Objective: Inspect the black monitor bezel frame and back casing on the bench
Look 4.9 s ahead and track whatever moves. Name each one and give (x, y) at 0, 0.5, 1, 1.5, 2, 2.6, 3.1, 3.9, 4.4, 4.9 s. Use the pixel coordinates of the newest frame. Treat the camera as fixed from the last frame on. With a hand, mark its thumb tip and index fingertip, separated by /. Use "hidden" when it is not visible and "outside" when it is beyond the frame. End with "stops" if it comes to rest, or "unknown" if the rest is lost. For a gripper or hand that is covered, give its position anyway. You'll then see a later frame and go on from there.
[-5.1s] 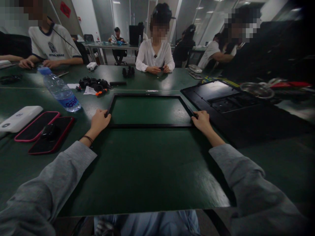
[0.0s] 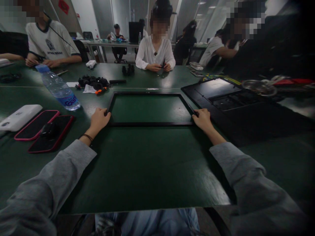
black LG monitor bezel frame: (150, 109) (150, 109) (150, 109) (150, 109) (150, 106) (151, 97) (150, 103) (150, 107) stops
left hand: (110, 113)/(109, 112) (110, 113)/(108, 112) (110, 113)/(109, 112) (109, 113)/(108, 111) (108, 111)/(108, 108) (106, 108)/(105, 102) (108, 110)/(107, 105) (109, 111)/(107, 108) (109, 112)/(107, 108) (112, 112)/(115, 111)

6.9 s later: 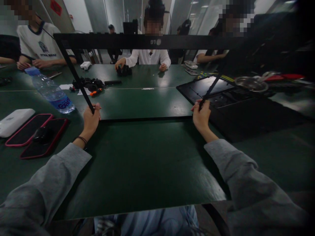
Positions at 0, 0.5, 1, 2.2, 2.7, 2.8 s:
black LG monitor bezel frame: (149, 82) (148, 82) (148, 82) (148, 82) (146, 93) (146, 95)
right hand: (198, 103)/(197, 101) (197, 103)/(197, 103) (197, 102)/(196, 102) (194, 104)/(195, 102) (192, 108)/(192, 106) (192, 108)/(192, 107)

